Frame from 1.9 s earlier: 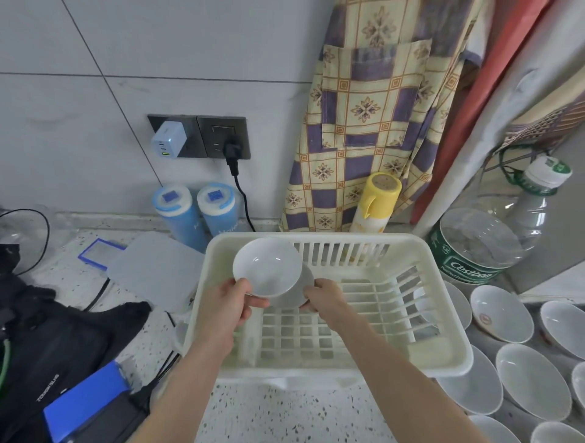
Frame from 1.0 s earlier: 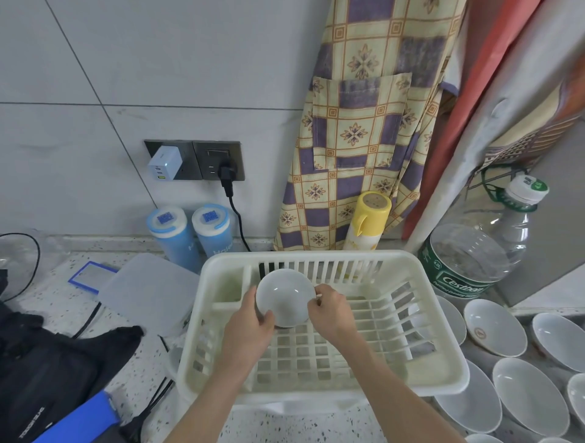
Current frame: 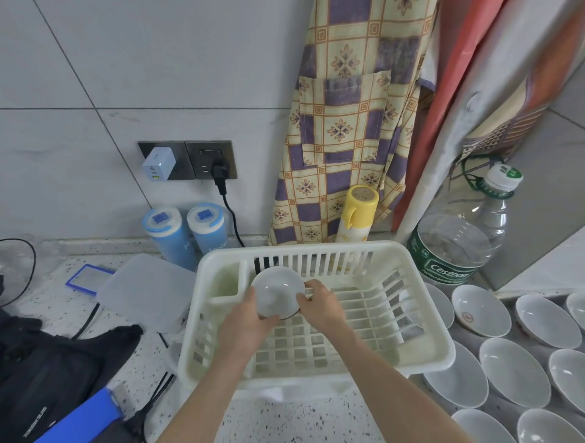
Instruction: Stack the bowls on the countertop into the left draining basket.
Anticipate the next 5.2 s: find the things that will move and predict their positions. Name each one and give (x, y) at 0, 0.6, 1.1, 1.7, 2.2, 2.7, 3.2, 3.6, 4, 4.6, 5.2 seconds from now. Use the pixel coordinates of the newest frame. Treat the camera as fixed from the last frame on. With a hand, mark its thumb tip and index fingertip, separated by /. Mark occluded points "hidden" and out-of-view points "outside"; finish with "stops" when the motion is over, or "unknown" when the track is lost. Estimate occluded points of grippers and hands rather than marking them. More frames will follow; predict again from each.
white ceramic bowl: (481, 428) (481, 428) (481, 428) outside outside (415, 419) (266, 335) (239, 284) (233, 272) (234, 264) (239, 267)
off-white ceramic bowl: (549, 428) (549, 428) (549, 428) (549, 428) outside (533, 418) (380, 313) (306, 291) (291, 283) (280, 290) (281, 291)
left hand: (277, 309)/(261, 290) (369, 393)/(371, 398) outside outside outside outside/(396, 436) (240, 369)/(249, 357) (220, 316)/(227, 308) (218, 302)/(218, 287) (219, 294)/(219, 279) (219, 295)/(225, 282)
right hand: (301, 291)/(305, 281) (420, 353)/(412, 333) (534, 442)/(519, 439) outside outside outside (406, 358)/(409, 374) (328, 314)/(318, 305) (309, 303)/(309, 286) (301, 308)/(292, 305) (302, 310)/(297, 302)

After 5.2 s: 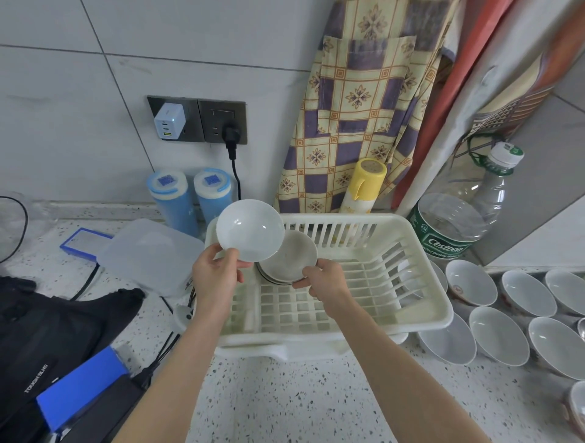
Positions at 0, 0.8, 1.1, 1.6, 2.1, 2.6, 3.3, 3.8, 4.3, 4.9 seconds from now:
white ceramic bowl: (250, 230) (263, 241) (277, 247) (290, 251) (286, 253) (286, 256) (285, 253) (273, 251) stops
off-white ceramic bowl: (289, 257) (293, 261) (286, 278) stops
left hand: (232, 255)/(237, 244) (244, 260)/(248, 250) (253, 261)/(260, 255) (274, 256)/(267, 240) (271, 262)/(263, 244) (273, 265)/(264, 245) (286, 277)/(269, 237) (264, 251)/(247, 237) (397, 324)/(403, 326) (443, 356)/(435, 360)
right hand: (310, 275)/(303, 268) (306, 271)/(309, 259) (316, 245)/(307, 246) (321, 258)/(316, 246) (317, 257)/(311, 244) (311, 259)/(312, 251) (308, 254)/(311, 253) (340, 260)/(337, 254) (454, 294)/(444, 293) (515, 368)/(505, 383)

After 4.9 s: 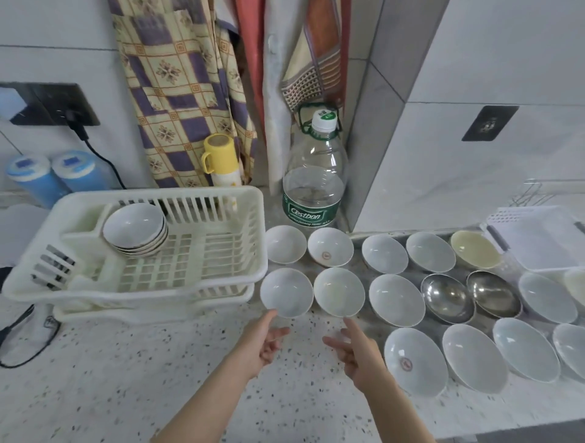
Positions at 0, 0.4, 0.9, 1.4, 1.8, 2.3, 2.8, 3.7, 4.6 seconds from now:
white ceramic bowl: (286, 292) (288, 293) (281, 327) (191, 275) (110, 228) (129, 202) (147, 205) (163, 212) (196, 224)
off-white ceramic bowl: (339, 292) (340, 292) (342, 294) (288, 241) (208, 209) (198, 222) (200, 233) (197, 247) (197, 247)
left hand: (277, 311)/(276, 317) (284, 311)/(285, 308) (261, 352)/(269, 340) (165, 305)/(181, 297) (93, 256)/(107, 251) (118, 226)/(127, 224) (132, 225)/(143, 223) (143, 226)/(150, 222) (166, 237)/(163, 256)
right hand: (341, 318)/(336, 333) (344, 314)/(341, 313) (351, 325)/(345, 320) (292, 279)/(290, 279) (222, 231)/(214, 232) (213, 237)/(204, 241) (215, 249)/(214, 244) (213, 218)/(220, 216) (212, 230)/(219, 221)

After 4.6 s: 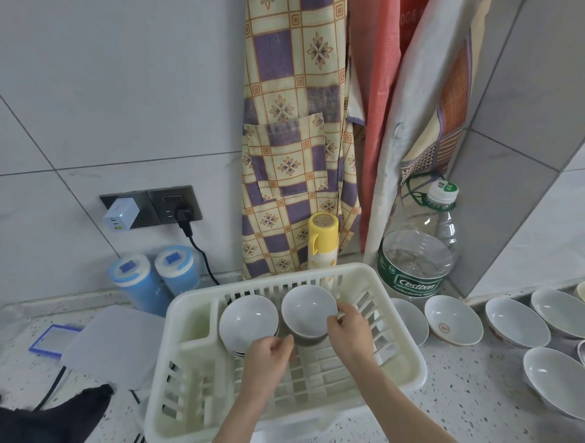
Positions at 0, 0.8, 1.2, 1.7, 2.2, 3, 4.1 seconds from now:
white ceramic bowl: (309, 311) (306, 317) (306, 317) (308, 325) stops
small white ceramic bowl: (410, 322) (410, 322) (410, 322) (410, 322) (410, 322) (409, 326) (406, 358)
white bowl with red emblem: (453, 320) (453, 320) (453, 320) (453, 320) (453, 320) (461, 319) (516, 301)
left hand: (289, 334)/(287, 357) (305, 341)/(307, 340) (301, 347)/(299, 331) (417, 377)/(421, 372) (463, 373)/(467, 377) (411, 351)/(406, 343) (377, 384)/(381, 374)
right hand: (334, 319)/(332, 306) (329, 325)/(331, 314) (334, 313)/(335, 303) (462, 316)/(451, 310) (497, 353)/(492, 359) (471, 341)/(463, 337) (502, 322)/(488, 320)

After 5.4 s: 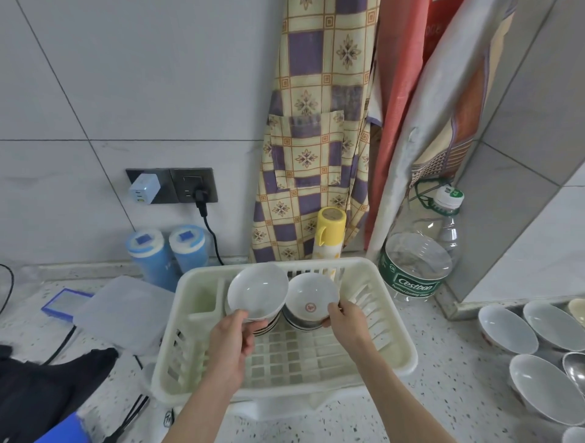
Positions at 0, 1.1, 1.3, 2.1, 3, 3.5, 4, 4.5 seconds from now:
small white ceramic bowl: (258, 291) (268, 296) (285, 294) (318, 287) (309, 297) stops
white bowl with red emblem: (312, 298) (312, 300) (318, 318) stops
left hand: (249, 313)/(254, 309) (256, 317)/(262, 313) (270, 310)/(274, 308) (304, 300)/(289, 288) (296, 314)/(300, 320) (294, 312)/(300, 317) (301, 318)/(301, 321) (334, 343)/(332, 340)
right hand: (332, 307)/(326, 317) (331, 299)/(336, 296) (336, 289)/(330, 288) (339, 302)/(337, 291) (331, 304)/(333, 300) (333, 303)/(328, 320) (333, 300)/(328, 310) (397, 326)/(394, 310)

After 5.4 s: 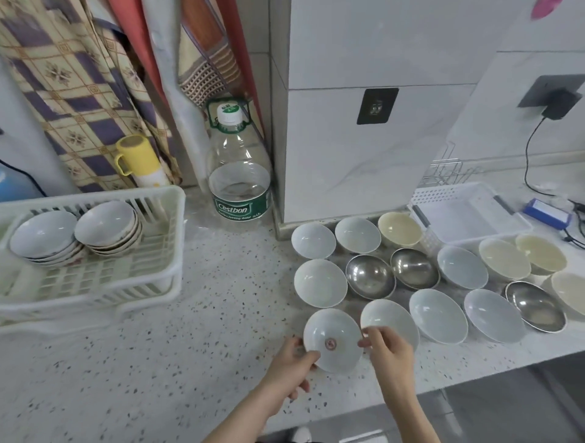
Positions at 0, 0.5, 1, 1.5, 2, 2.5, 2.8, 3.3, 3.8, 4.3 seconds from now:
larger white bowl with red emblem: (333, 340) (329, 339) (301, 318) (188, 284) outside outside (4, 231) (14, 233) (33, 243) (55, 260)
larger white ceramic bowl: (390, 322) (390, 322) (385, 332) (285, 291) (107, 236) (72, 263) (63, 272) (73, 279) (87, 279) (35, 289)
left hand: (316, 349)/(308, 341) (311, 358)/(311, 346) (274, 342)/(282, 333) (142, 318)/(155, 306) outside outside outside outside outside outside/(7, 273)
right hand: (370, 330)/(360, 331) (396, 348)/(391, 356) (380, 361)/(375, 359) (275, 326)/(275, 323) (118, 253)/(109, 257) (86, 266)/(88, 275) (86, 269)/(84, 265) (101, 280)/(94, 279) (112, 286)/(111, 281) (62, 245)/(49, 255)

